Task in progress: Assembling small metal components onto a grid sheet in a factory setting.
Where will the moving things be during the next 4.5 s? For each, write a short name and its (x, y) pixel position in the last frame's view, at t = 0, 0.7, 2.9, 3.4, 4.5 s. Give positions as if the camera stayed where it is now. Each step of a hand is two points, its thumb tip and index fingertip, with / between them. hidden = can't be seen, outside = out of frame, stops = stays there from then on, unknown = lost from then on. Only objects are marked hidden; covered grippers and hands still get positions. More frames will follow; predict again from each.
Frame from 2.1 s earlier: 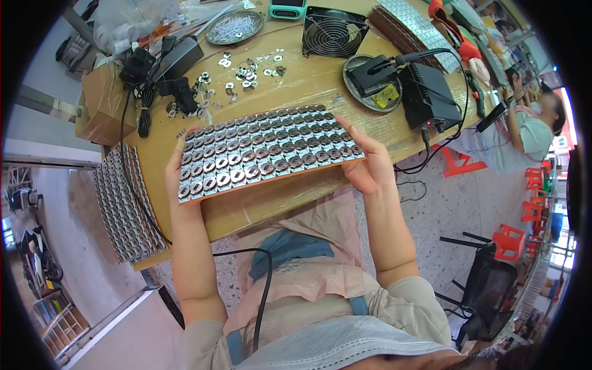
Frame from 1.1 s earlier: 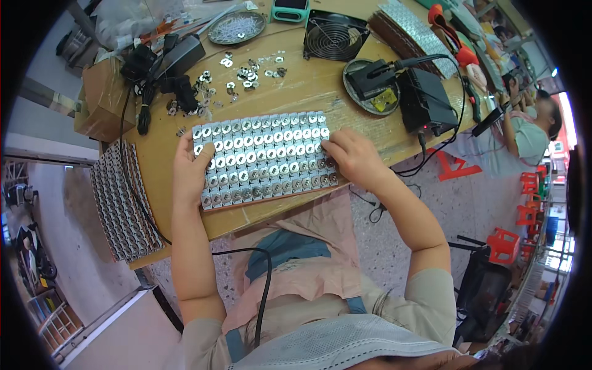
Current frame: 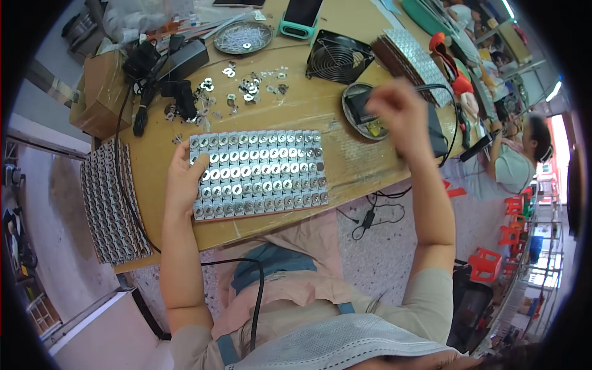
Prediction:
small metal disc: hidden (254, 86) (324, 156) (323, 160) (331, 151)
left hand: (207, 155)/(201, 139) (208, 156)/(195, 138) (199, 156)/(195, 136) (200, 157)/(192, 134) (194, 156)/(189, 131)
right hand: (373, 104)/(376, 96) (259, 84)/(257, 81) (329, 158)/(328, 151) (326, 161)/(327, 155) (337, 151)/(329, 147)

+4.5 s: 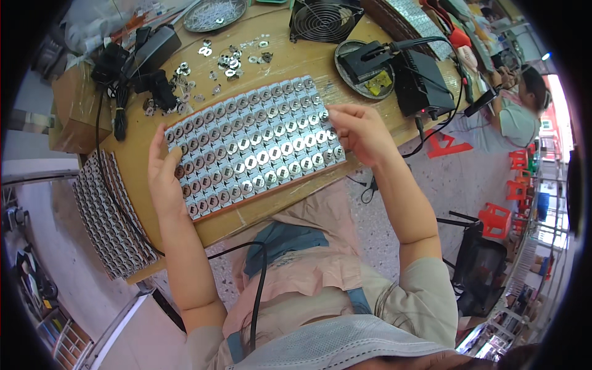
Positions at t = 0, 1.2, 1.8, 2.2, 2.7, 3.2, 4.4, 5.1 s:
grid sheet of metal discs: (254, 146) (263, 139) stops
left hand: (177, 149)/(168, 125) (174, 147)/(180, 122) (171, 142)/(182, 121) stops
right hand: (332, 114)/(323, 111) (346, 114)/(329, 106) stops

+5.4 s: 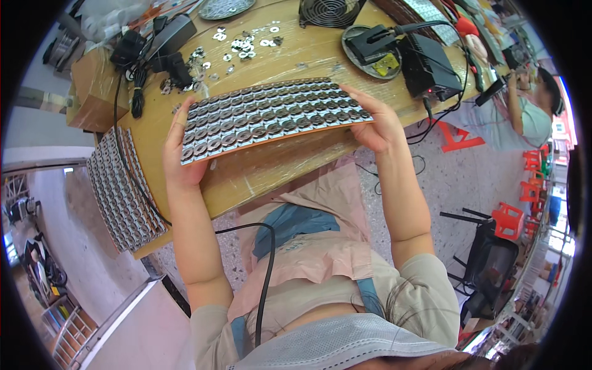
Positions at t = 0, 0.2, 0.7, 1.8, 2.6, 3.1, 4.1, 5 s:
grid sheet of metal discs: (270, 116) (272, 116) (271, 116) (286, 108) (275, 109) (272, 119) (272, 122) (272, 124)
left hand: (183, 118)/(196, 98) (181, 117)/(196, 98) (184, 119)/(196, 98) (196, 116)/(199, 93) (175, 113)/(213, 89) (177, 110)/(216, 91) (173, 111)/(215, 95) (173, 112)/(216, 97)
right hand: (355, 93)/(339, 86) (354, 94)/(338, 86) (354, 93)/(338, 85) (381, 90)/(358, 76) (350, 91)/(356, 64) (387, 117)/(375, 90) (377, 124)/(370, 96) (371, 126)/(365, 99)

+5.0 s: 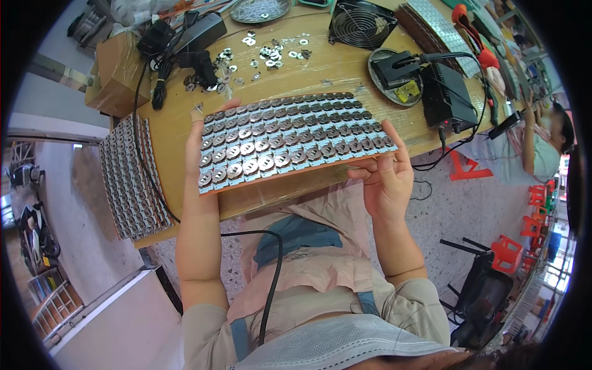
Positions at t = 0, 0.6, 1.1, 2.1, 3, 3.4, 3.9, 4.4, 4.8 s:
grid sheet of metal discs: (292, 138) (294, 135) (293, 132) (291, 130) (289, 133) (286, 135) (286, 138) (296, 136) (347, 157)
left hand: (195, 110)/(240, 101) (199, 109)/(242, 102) (202, 110)/(242, 102) (209, 112)/(244, 102) (204, 110)/(241, 104) (201, 110)/(241, 103) (203, 112)/(241, 103) (201, 123)/(238, 116) (300, 129)/(300, 137)
right hand: (388, 153)/(385, 125) (388, 150)/(384, 125) (386, 148)/(382, 123) (386, 148)/(382, 124) (379, 149)/(379, 125) (367, 155)/(378, 125) (363, 161)/(377, 127) (376, 194)/(377, 184) (398, 196)/(388, 193)

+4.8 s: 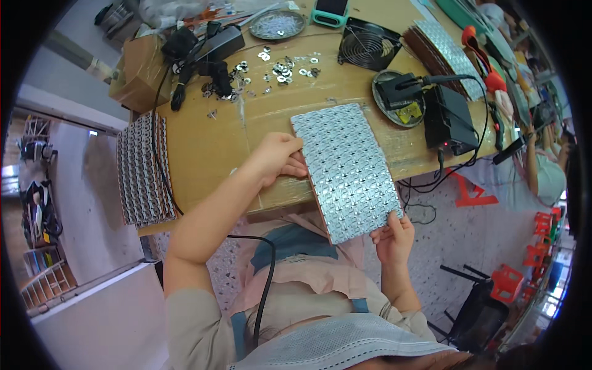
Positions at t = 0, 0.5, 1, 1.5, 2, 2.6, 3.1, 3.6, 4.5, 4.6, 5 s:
grid sheet of metal discs: (347, 171) (345, 139) (345, 138) (349, 135) (342, 90) stops
grid sheet of metal discs: (144, 170) (144, 170) (144, 170) (151, 165) (111, 177) (297, 173) (316, 147) (318, 146) (293, 135) (293, 135) (297, 136)
small metal disc: hidden hidden hidden hidden hidden hidden (248, 123) (253, 123) (240, 113) stops
left hand: (305, 141)/(305, 149) (292, 115)/(294, 121) (150, 151)/(143, 152) (127, 172)/(122, 182) (92, 191)/(89, 192) (257, 153)/(261, 134) (223, 115)/(245, 115) (226, 119)/(244, 115) (224, 110)/(246, 100) (224, 110)/(246, 100) (219, 110)/(243, 101)
right hand: (394, 213)/(385, 209) (388, 178)/(383, 170) (391, 184)/(384, 182) (396, 180)/(389, 180) (406, 185)/(398, 194) (389, 168)/(380, 141) (388, 164)/(394, 141) (388, 159)/(396, 141) (330, 109)/(327, 90) (314, 112)/(309, 93) (243, 117)/(239, 107)

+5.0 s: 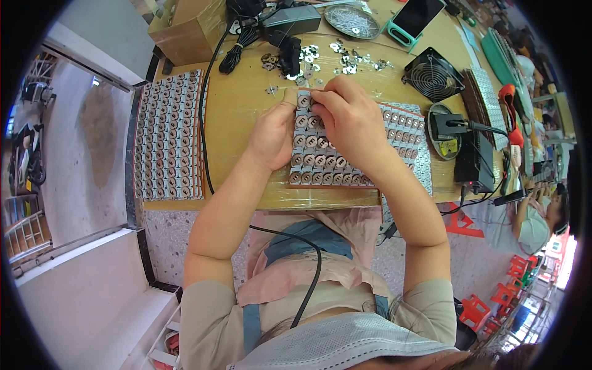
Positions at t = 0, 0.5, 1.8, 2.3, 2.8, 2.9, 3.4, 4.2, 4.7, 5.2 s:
small metal disc: (314, 102) (310, 102) (317, 103) (327, 111) (327, 121) (326, 120) (313, 101) (308, 103) stops
left hand: (289, 91)/(318, 91) (294, 93)/(318, 95) (296, 93)/(322, 96) (305, 104)/(330, 102) (310, 116)/(335, 106) (309, 114)/(333, 103) (290, 94)/(315, 94) (288, 92)/(315, 92) (282, 94)/(304, 90) (281, 96)/(304, 91)
right hand: (319, 110)/(320, 98) (324, 108)/(325, 102) (329, 104)/(325, 99) (334, 117)/(337, 108) (336, 127)/(339, 120) (336, 122)/(340, 115) (446, 140)/(452, 133) (430, 177)/(428, 166) (426, 179)/(424, 169) (426, 179)/(423, 170)

